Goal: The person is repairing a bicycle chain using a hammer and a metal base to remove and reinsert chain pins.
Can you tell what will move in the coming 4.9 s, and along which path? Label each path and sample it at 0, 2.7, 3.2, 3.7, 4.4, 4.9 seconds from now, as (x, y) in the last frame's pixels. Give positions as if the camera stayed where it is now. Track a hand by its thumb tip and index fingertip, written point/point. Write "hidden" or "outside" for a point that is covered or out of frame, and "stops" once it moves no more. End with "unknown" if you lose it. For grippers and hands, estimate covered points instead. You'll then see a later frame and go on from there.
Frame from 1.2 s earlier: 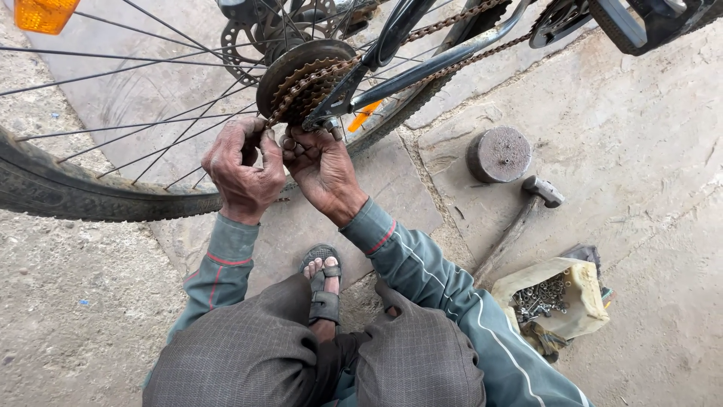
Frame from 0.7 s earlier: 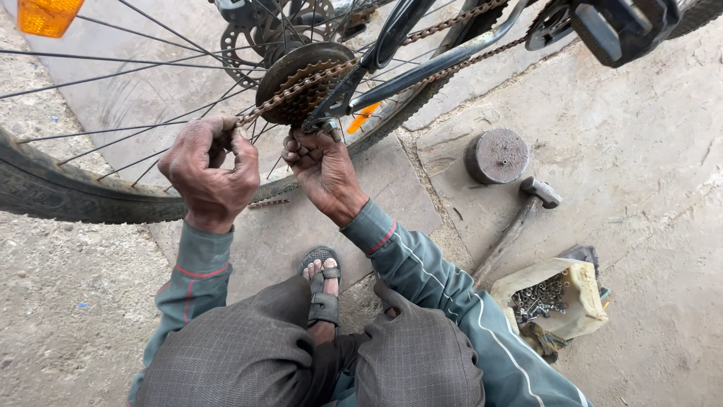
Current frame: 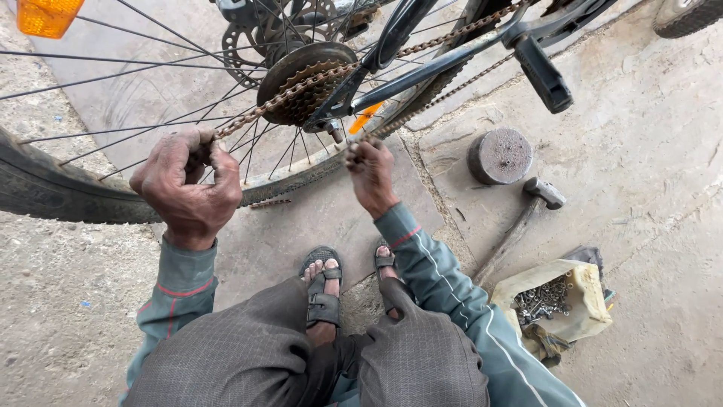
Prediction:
rusty bicycle chain: (271, 104) (254, 187) (270, 172) (285, 159) (376, 183) (394, 190)
round metal base block: (500, 157) (447, 168) (422, 170) (416, 176) (407, 188) (407, 188)
left hand: (215, 145)/(211, 139) (114, 274)/(115, 274) unknown
right hand: (357, 143)/(366, 143) (430, 186)/(468, 136) (409, 198)/(432, 141) (400, 202)/(425, 146) (379, 247)/(380, 237) (396, 246)/(398, 241)

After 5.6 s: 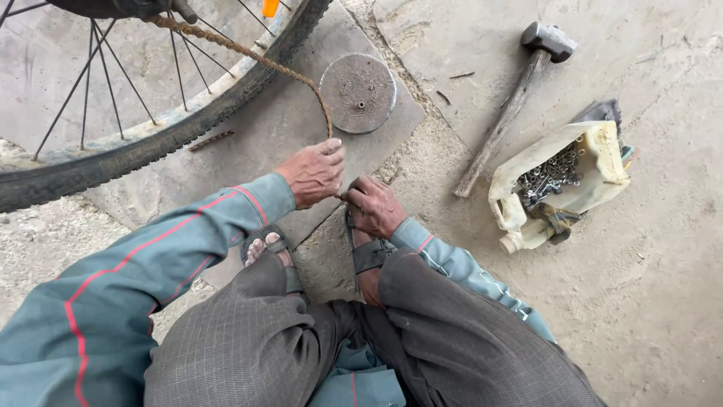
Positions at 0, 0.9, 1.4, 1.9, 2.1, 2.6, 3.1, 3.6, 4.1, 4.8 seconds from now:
rusty bicycle chain: (314, 90) (310, 75) (273, 134) (269, 130) (261, 137) (263, 119) (262, 117) (264, 115) (267, 121) (271, 126)
round metal base block: (357, 94) (357, 94) (357, 94) (357, 94) (357, 94) (357, 94) (357, 94) (339, 107) (342, 118) (342, 118)
left hand: (326, 184)/(326, 174) (342, 170)/(341, 153) (324, 177)/(313, 177) (343, 184)/(333, 184) (333, 185)/(327, 183) (331, 157)/(324, 151) (327, 156)/(324, 145) (326, 162)/(323, 156) (326, 156)/(321, 156) (323, 152)/(316, 136)
right hand: (353, 202)/(349, 195) (394, 170)/(388, 166) (391, 158)/(383, 155) (370, 151)/(362, 145) (359, 154)/(355, 147) (352, 123)/(346, 116) (337, 54)/(337, 37) (346, 78)/(352, 71) (368, 142)/(368, 135) (370, 141)/(366, 134)

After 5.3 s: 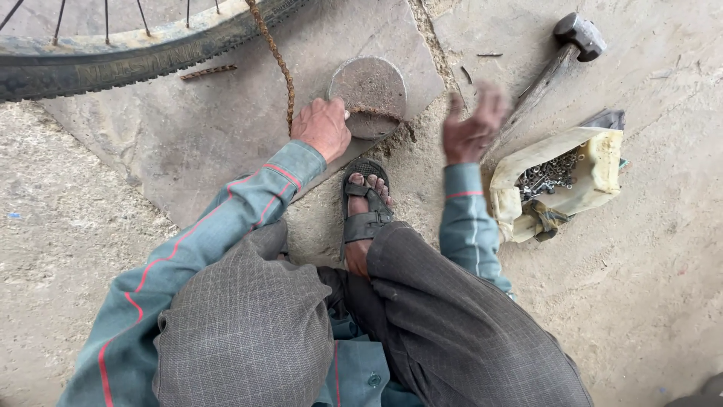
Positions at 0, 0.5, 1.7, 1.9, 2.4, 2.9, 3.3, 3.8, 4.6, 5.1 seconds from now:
rusty bicycle chain: (287, 79) (288, 76) (293, 67) (295, 62) (298, 62) (305, 56) (296, 58) (281, 57) (290, 50) (293, 69)
wooden-handled hammer: (538, 88) (534, 89) (364, 134) (365, 143) (357, 154) (352, 143) (425, 187) (442, 210) (450, 186) (450, 186)
small metal punch: (489, 54) (489, 54) (489, 54) (489, 54) (489, 54) (489, 54) (489, 54) (489, 54) (521, 59) (408, 101)
left hand: (343, 128)/(340, 116) (344, 122)/(339, 110) (345, 109)/(343, 100) (344, 117)/(342, 103) (347, 112)/(345, 99) (349, 113)/(348, 100) (351, 119)/(344, 103) (343, 116)/(337, 96) (355, 103)/(350, 95) (342, 109)/(343, 105)
right hand: (452, 93)/(478, 82) (527, 83)/(533, 85) (385, 153)/(401, 152) (389, 164)/(405, 151) (385, 170)/(397, 162) (384, 159)/(399, 157) (430, 196)/(427, 205) (447, 176)/(459, 175) (493, 67)/(490, 66) (387, 95)/(383, 90)

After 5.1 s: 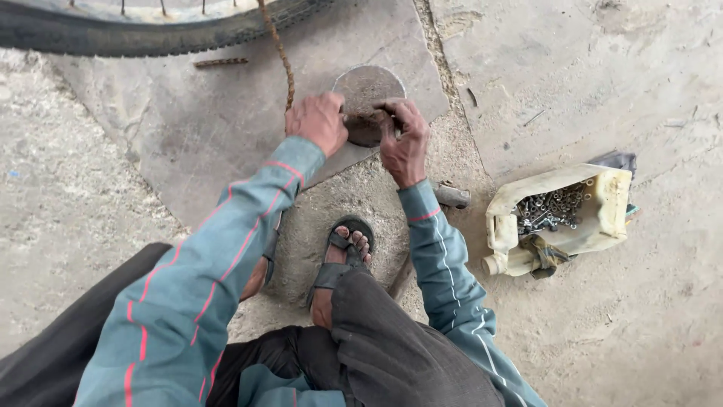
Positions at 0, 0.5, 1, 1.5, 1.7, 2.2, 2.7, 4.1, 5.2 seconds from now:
rusty bicycle chain: (287, 70) (292, 67) (291, 90) (292, 94) (293, 94) (293, 96) (290, 95) (296, 83) (296, 87)
wooden-handled hammer: (435, 220) (435, 220) (435, 220) (435, 220) (435, 220) (435, 220) (435, 220) (398, 159) (387, 160)
small metal punch: (394, 122) (391, 123) (390, 124) (385, 127) (385, 127) (381, 128) (361, 118) (360, 114) (358, 112)
left hand: (336, 116)/(338, 112) (340, 111)/(339, 95) (343, 125)/(348, 112) (346, 119)/(349, 115) (346, 120)/(349, 114) (345, 120)/(349, 114) (364, 113)/(360, 108) stops
right hand: (381, 109)/(378, 103) (374, 107)/(373, 99) (371, 106)/(372, 99) (369, 108)/(369, 101) (368, 108)/(367, 101) (369, 111)/(365, 102) (364, 113)/(361, 103) (393, 189)/(403, 184) (379, 183)/(400, 178)

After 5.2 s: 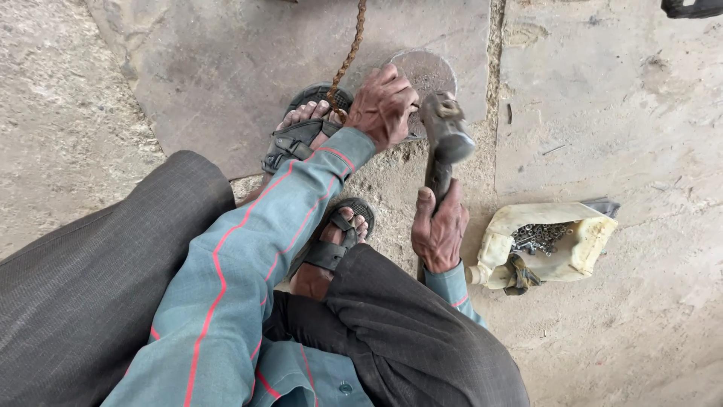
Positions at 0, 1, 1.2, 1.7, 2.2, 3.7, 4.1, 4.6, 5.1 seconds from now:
wooden-handled hammer: (441, 165) (438, 156) (451, 162) (449, 156) (470, 157) (471, 141) stops
left hand: (410, 108)/(410, 106) (409, 106)/(408, 104) (412, 106)/(412, 105) (413, 108)/(411, 105) (414, 108)/(413, 106) (394, 100)/(399, 95) stops
right hand: (424, 185)/(434, 184) (430, 185)/(438, 183) (429, 185)/(437, 183) (432, 182)/(439, 184) (454, 166)/(477, 165) (427, 101)/(427, 96) stops

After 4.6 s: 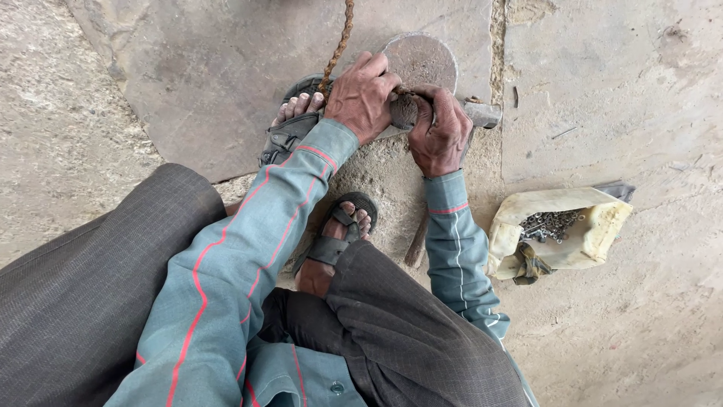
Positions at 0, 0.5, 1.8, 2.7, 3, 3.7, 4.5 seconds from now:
wooden-handled hammer: (470, 136) (470, 136) (470, 136) (466, 179) (438, 164) (443, 173) (446, 178)
left hand: (386, 95)/(393, 86) (389, 94)/(394, 86) (406, 94)/(408, 86) (407, 98)/(399, 99) (402, 101)/(396, 98) (395, 98)/(397, 98) (402, 103)/(395, 100)
right hand: (422, 95)/(419, 90) (420, 96)/(418, 92) (422, 101)/(413, 87) (447, 195)/(450, 199) (426, 199)/(434, 198) (428, 204)/(439, 196) (428, 202)/(441, 210)

